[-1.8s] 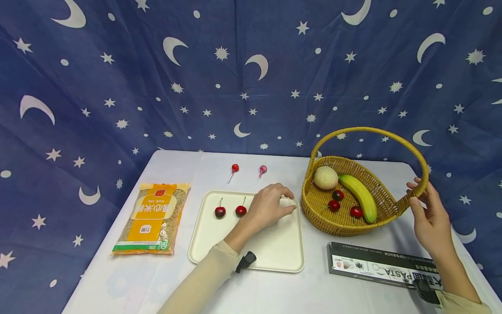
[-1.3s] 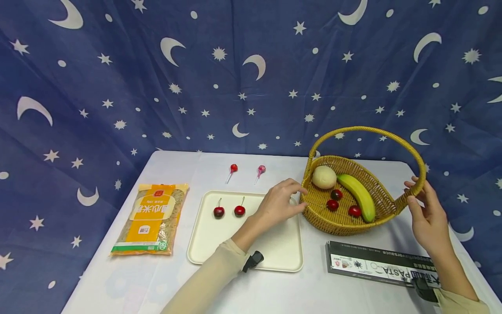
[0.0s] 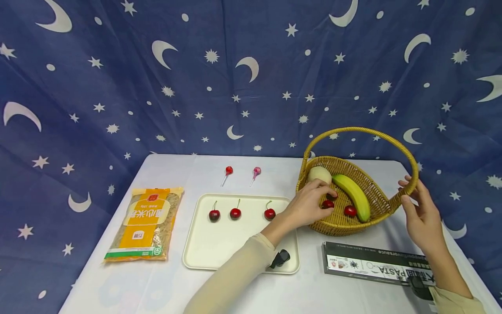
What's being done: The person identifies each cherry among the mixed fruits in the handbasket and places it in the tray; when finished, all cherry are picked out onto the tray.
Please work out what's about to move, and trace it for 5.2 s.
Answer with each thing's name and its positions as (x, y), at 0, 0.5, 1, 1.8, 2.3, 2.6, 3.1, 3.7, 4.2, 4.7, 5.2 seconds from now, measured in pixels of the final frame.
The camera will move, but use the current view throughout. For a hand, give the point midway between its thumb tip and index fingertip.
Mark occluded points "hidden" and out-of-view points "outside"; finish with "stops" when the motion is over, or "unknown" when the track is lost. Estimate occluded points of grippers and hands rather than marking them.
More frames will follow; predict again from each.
red cherry: (328, 205) (328, 205) hidden hidden (336, 200) (337, 200) (330, 200) (320, 197) (306, 199) (284, 204) (276, 214)
left hand: (333, 203) (338, 201) (339, 203) (330, 212) (339, 205) (341, 204) (336, 203) (328, 200) (313, 203) (291, 208) (283, 217)

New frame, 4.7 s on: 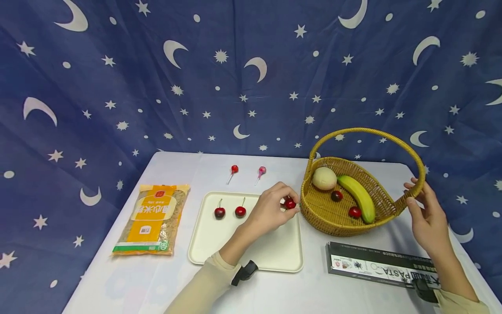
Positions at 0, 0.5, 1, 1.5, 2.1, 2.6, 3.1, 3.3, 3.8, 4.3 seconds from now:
red cherry: (289, 203) (281, 213) (277, 219) (276, 223) (274, 227) (272, 229) (273, 231) stops
left hand: (296, 207) (288, 215) (284, 221) (282, 225) (281, 230) (278, 233) (278, 234) (280, 234) (283, 232) (296, 223)

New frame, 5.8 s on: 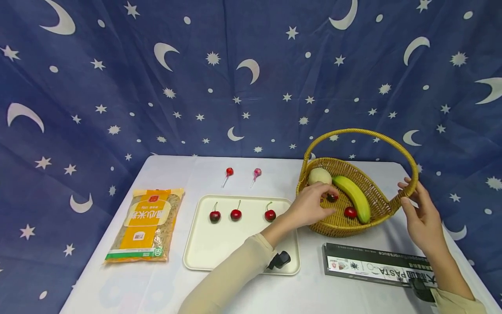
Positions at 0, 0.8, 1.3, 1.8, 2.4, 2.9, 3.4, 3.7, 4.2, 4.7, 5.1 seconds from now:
red cherry: (350, 212) (350, 212) (352, 212) (352, 213) (350, 213) (346, 203) (342, 197) (340, 196) (333, 196) (317, 197) (312, 201)
left hand: (336, 203) (350, 206) (353, 209) (354, 214) (349, 215) (349, 207) (343, 200) (343, 199) (336, 198) (320, 199) (314, 203)

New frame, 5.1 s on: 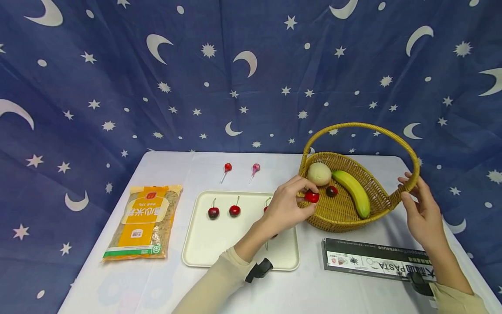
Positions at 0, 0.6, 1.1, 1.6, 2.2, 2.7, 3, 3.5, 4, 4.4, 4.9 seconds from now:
red cherry: (311, 197) (288, 199) (272, 199) (247, 206) (234, 221) (233, 228) stops
left hand: (314, 199) (292, 200) (274, 201) (250, 209) (237, 222) (235, 230) (236, 227) (239, 217) (261, 207) (285, 201) (302, 198)

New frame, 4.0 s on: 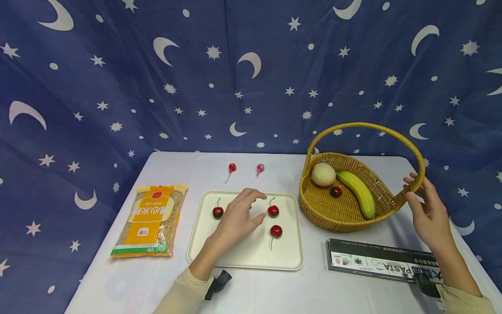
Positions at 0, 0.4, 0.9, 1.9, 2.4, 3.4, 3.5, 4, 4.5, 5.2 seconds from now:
left hand: (265, 207) (288, 201) (306, 198) (335, 197) (342, 192) (341, 198) (341, 200) (339, 205) (344, 201) (344, 203)

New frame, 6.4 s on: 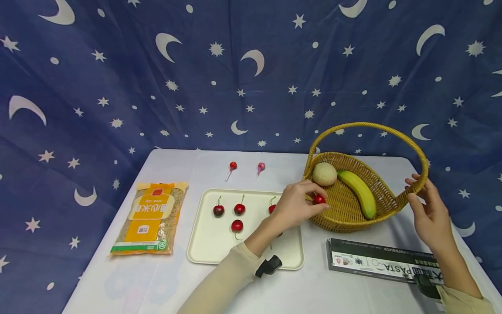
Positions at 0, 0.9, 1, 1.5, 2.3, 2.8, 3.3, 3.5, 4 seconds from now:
dark red cherry: (318, 200) (281, 203) (278, 203) (262, 207) (227, 213) (217, 221) (215, 229) (214, 230) (216, 233)
left hand: (326, 203) (288, 205) (286, 205) (269, 208) (234, 213) (224, 221) (223, 230) (222, 232) (224, 235)

